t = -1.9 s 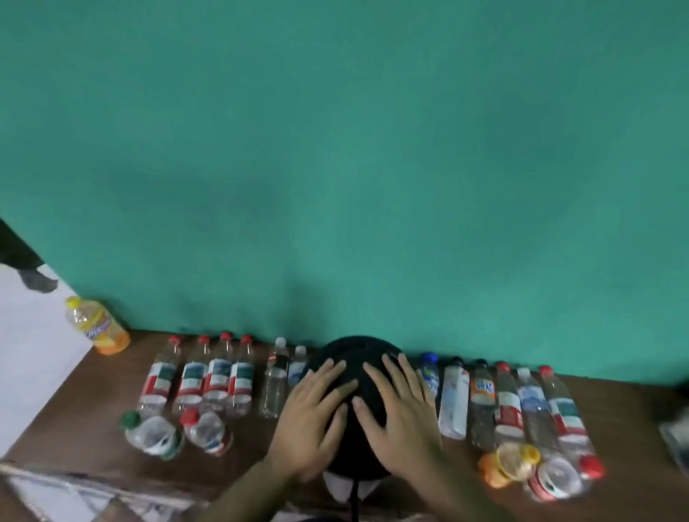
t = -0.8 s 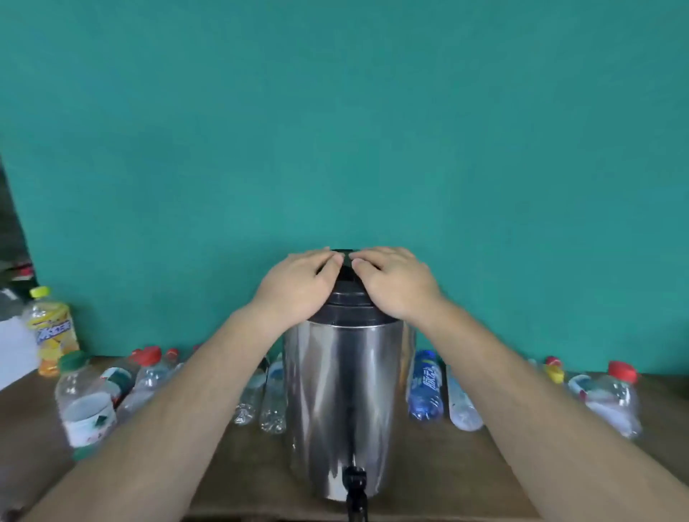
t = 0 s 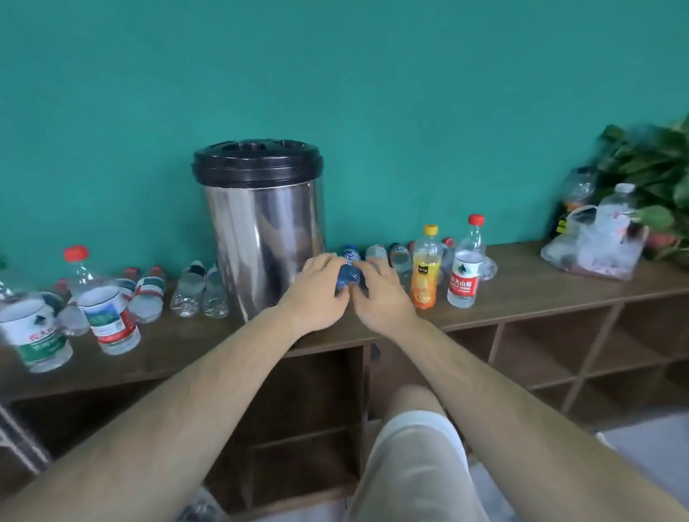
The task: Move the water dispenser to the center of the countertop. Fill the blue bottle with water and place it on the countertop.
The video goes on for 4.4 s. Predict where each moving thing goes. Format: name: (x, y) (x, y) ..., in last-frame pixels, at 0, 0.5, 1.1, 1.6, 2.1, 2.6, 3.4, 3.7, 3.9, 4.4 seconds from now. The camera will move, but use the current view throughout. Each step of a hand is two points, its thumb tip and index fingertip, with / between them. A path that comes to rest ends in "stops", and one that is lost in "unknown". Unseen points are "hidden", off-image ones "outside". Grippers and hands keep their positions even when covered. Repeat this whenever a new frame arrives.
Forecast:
blue-labeled plastic bottle: (348, 271) (348, 266) (371, 306) (339, 370) (308, 432) (307, 445) (300, 415) (310, 405) (313, 400) (307, 393)
blue bottle cap: (350, 251) (350, 248) (357, 276) (344, 299) (334, 337) (322, 381) (348, 319) (349, 319) (332, 321) (332, 321)
left hand: (343, 286)/(343, 262) (348, 277)/(347, 254) (362, 294)/(357, 276) (367, 367)/(341, 339) (316, 463)/(316, 409) (304, 460)/(302, 413) (309, 414)/(292, 378) (311, 404)/(298, 367) (312, 400)/(297, 363) (306, 395)/(293, 358)
right hand: (351, 285)/(354, 264) (345, 281)/(347, 255) (370, 312)/(390, 299) (354, 403)/(363, 370) (343, 387)/(357, 431) (299, 384)/(314, 389) (341, 321)/(354, 319) (344, 322)/(353, 316) (320, 301)/(316, 290) (296, 322)/(275, 319)

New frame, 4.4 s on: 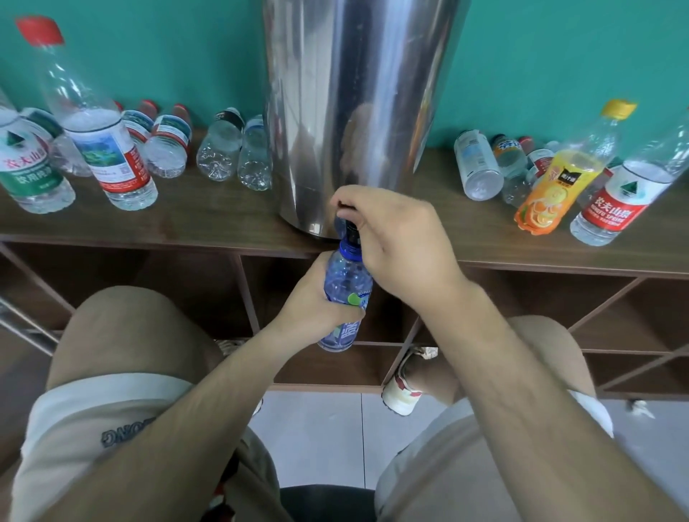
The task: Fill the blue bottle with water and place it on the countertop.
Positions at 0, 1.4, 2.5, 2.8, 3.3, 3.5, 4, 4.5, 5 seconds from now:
blue-labeled plastic bottle: (346, 298) (348, 311) (348, 310) (347, 308) (348, 310) stops
black dispenser tap lever: (347, 208) (352, 236) stops
left hand: (360, 316)/(349, 265) (363, 330)/(349, 278) stops
right hand: (374, 220)/(342, 209) (344, 284)/(347, 267) (345, 284)/(347, 267) (344, 286)/(347, 268) stops

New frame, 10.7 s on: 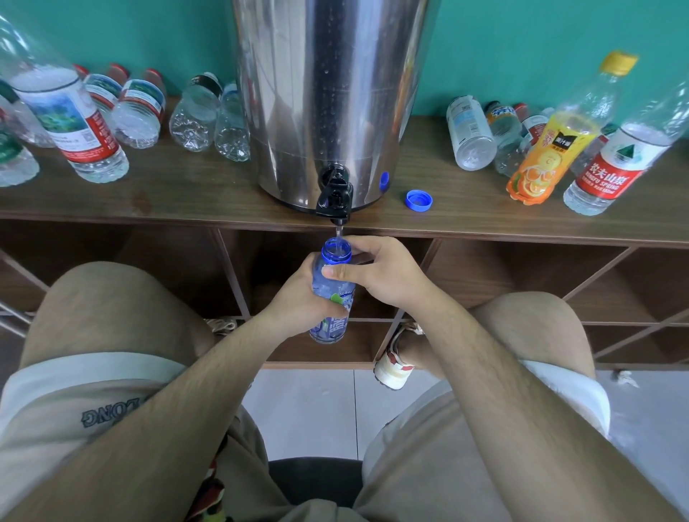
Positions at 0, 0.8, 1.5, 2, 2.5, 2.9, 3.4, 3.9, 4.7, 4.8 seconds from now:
left hand: (347, 314)/(333, 260) (348, 313)/(333, 260) (348, 311)/(333, 258) (348, 311)/(332, 259) (347, 314)/(333, 260) (346, 309)/(332, 263) (345, 313)/(334, 261) (357, 299)/(336, 258) stops
right hand: (326, 269)/(325, 251) (324, 268)/(325, 247) (325, 267)/(325, 247) (324, 266)/(323, 249) (324, 267)/(325, 249) (325, 268)/(326, 250) (326, 268)/(325, 251) (327, 262)/(327, 245) (355, 232)/(364, 192) (355, 219)/(357, 180)

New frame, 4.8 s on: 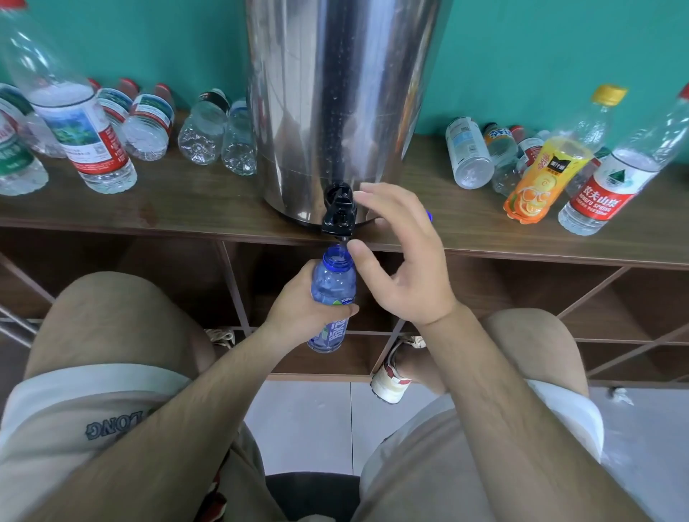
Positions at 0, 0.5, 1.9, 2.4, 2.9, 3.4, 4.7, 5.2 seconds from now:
blue-labeled plastic bottle: (332, 301) (333, 300) (333, 299) (345, 325) (353, 337) (363, 342) (495, 155) (456, 115)
blue bottle cap: (430, 216) hidden (391, 234) (372, 282) (381, 285) (384, 289) (516, 65) (472, 47)
black dispenser tap lever: (338, 221) (340, 219) (344, 176) stops
left hand: (358, 308)/(336, 270) (360, 307)/(337, 268) (357, 307)/(335, 267) (367, 337)/(360, 291) (377, 351)/(376, 306) (380, 358)/(384, 306) (512, 146)/(467, 120) (452, 125)/(431, 98)
right hand: (359, 236)/(361, 199) (352, 234)/(344, 215) (388, 250)/(392, 216) (379, 292)/(356, 267) (368, 261)/(405, 297) (363, 268)/(413, 295) (449, 216)/(492, 147) (432, 141)/(469, 104)

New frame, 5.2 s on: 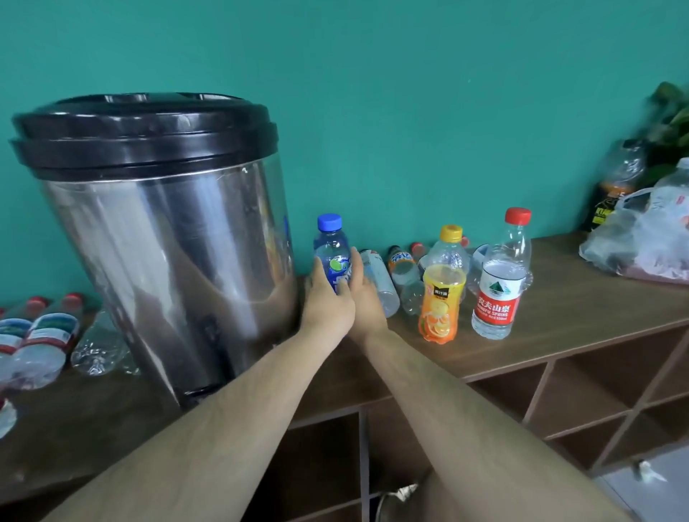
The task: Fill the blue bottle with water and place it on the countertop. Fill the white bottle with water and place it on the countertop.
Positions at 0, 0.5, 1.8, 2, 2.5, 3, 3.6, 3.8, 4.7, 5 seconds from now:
blue-labeled plastic bottle: (335, 274) (328, 243) (318, 255) stops
blue bottle cap: (329, 222) (326, 203) (317, 210) stops
white-labeled plastic bottle: (379, 282) (379, 282) (259, 497) (237, 498) (221, 521) (231, 511) (257, 499) (266, 490) (277, 476) (276, 477)
black bottle cap: hidden hidden hidden hidden (267, 474) (271, 476) (322, 393) (318, 388) (295, 410) (284, 420)
black dispenser tap lever: (203, 399) (203, 399) (203, 399) (203, 399) (203, 399) (203, 399) (203, 399) (203, 399) (205, 415) (210, 447)
left hand: (338, 278)/(317, 257) (331, 245)/(325, 239) outside/(272, 458) outside/(249, 466) outside/(235, 502) outside/(242, 488) outside/(248, 476) outside/(251, 459) (274, 519)/(255, 450) (274, 516)/(256, 448)
right hand: (331, 289)/(354, 251) (333, 271)/(337, 228) (314, 420)/(334, 479) (298, 441)/(307, 483) (269, 471)/(273, 468) (273, 459)/(273, 467) (318, 392)/(317, 383) (317, 387)/(325, 377) (217, 413)/(203, 410) (208, 461)/(201, 415)

